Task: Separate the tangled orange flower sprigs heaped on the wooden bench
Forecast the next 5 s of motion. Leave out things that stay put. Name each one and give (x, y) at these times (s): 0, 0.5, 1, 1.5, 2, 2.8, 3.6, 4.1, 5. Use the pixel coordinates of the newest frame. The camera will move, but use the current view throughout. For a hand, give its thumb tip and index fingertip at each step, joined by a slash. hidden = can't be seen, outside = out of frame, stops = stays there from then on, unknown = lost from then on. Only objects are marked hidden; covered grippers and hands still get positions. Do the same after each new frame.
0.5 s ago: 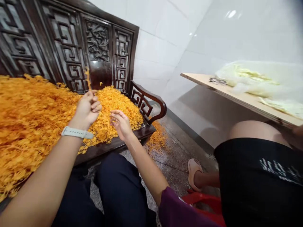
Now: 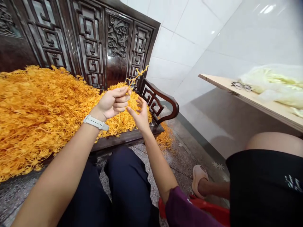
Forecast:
orange flower sprig: (131, 87) (126, 92) (136, 109) hidden hidden (132, 111) (143, 128) (138, 124) (124, 105)
left hand: (129, 91)/(127, 94) (122, 82)/(118, 100) (127, 107)/(130, 104) unknown
right hand: (128, 108)/(136, 99) (136, 110)/(139, 107) (144, 110)/(141, 109) (139, 130)/(138, 133) unknown

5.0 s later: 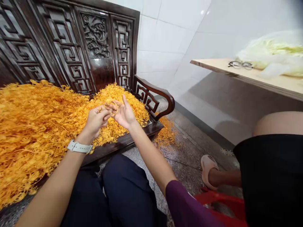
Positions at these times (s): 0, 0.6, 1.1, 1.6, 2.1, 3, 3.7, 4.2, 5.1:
orange flower sprig: (109, 112) (125, 124) (132, 130) (134, 133) (133, 147) (100, 117) (105, 121) (117, 136) (84, 117)
left hand: (112, 112)/(103, 115) (128, 128)/(122, 129) (134, 132)/(130, 135) (134, 134)/(131, 137) (131, 142)/(127, 146) (105, 110)/(110, 113) (100, 111)/(103, 115) (109, 114)/(107, 117) (79, 115)/(77, 114)
right hand: (122, 97)/(113, 102) (134, 105)/(134, 108) (136, 109)/(134, 114) unknown

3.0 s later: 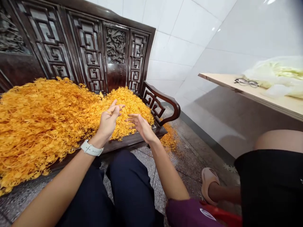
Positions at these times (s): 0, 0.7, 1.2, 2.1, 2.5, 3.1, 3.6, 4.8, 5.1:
orange flower sprig: (115, 112) (118, 116) (127, 131) (98, 111) (101, 114) (108, 118) (109, 124) (115, 118) (112, 118)
left hand: (121, 106)/(124, 110) (114, 107)/(117, 111) (121, 111)/(120, 114) (94, 110)/(93, 108) (97, 111)/(96, 109) (106, 112)/(104, 112) (104, 113)/(100, 114) (110, 108)/(108, 107) (113, 112)/(108, 110)
right hand: (136, 114)/(128, 116) (141, 124)/(140, 129) (137, 148)/(134, 153) (122, 109)/(120, 110) (122, 123)/(119, 125) (119, 127)/(122, 130) (115, 138)/(121, 145) (117, 125)/(117, 120) (124, 133)/(126, 138)

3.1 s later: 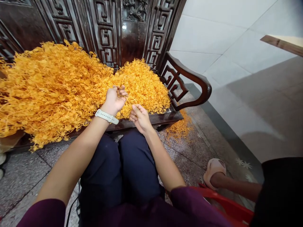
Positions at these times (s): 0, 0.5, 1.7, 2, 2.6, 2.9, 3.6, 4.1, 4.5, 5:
orange flower sprig: (120, 95) (121, 101) (129, 94) (125, 95) (113, 90) (132, 100) (236, 118) hidden hidden hidden
left hand: (119, 87)/(116, 87) (116, 88)/(111, 89) (123, 81)/(121, 80) (126, 87)/(121, 84) (111, 85)/(114, 84) (132, 94)/(136, 95) (157, 124)/(153, 119) (131, 110)/(131, 106) (120, 114)/(119, 111) (108, 98)/(107, 94)
right hand: (132, 106)/(135, 109) (128, 117)/(133, 126) (132, 102)/(131, 98) (138, 113)/(139, 118) (180, 81)/(159, 92) (148, 109)/(150, 101) (224, 126)/(205, 127) (164, 133)/(162, 135) (129, 120)/(128, 117) (127, 118)/(127, 116)

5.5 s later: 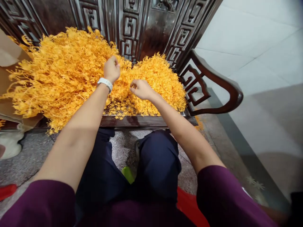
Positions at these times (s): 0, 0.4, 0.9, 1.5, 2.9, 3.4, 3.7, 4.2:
bushy orange flower sprig: hidden hidden hidden (164, 55) (158, 73) (138, 27) (122, 65) (139, 75)
left hand: (120, 65)/(120, 65) (121, 34)/(113, 38) (154, 69)/(150, 62) (120, 84)/(108, 69) (151, 75)/(147, 76) (137, 18)/(127, 37) (124, 41)/(117, 53) (142, 58)/(137, 68)
right hand: (131, 89)/(130, 87) (120, 98)/(120, 86) (126, 68)/(124, 73) (168, 49)/(154, 60) (176, 59)/(172, 68) (175, 70)/(174, 77) (187, 59)/(179, 66) (167, 62)/(164, 68)

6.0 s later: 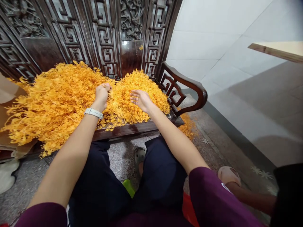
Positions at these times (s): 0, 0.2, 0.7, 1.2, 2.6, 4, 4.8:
bushy orange flower sprig: (114, 95) (120, 99) (130, 103) (132, 105) (115, 76) (127, 111) (116, 116)
left hand: (111, 84)/(109, 90) (120, 88)/(120, 93) (134, 99)/(124, 105) (131, 103)/(123, 106) (117, 83)/(110, 89) (132, 107)/(126, 110) (123, 101)/(118, 107)
right hand: (134, 92)/(133, 93) (136, 85)/(133, 90) (133, 90)/(134, 95) (134, 92)/(139, 96) unknown

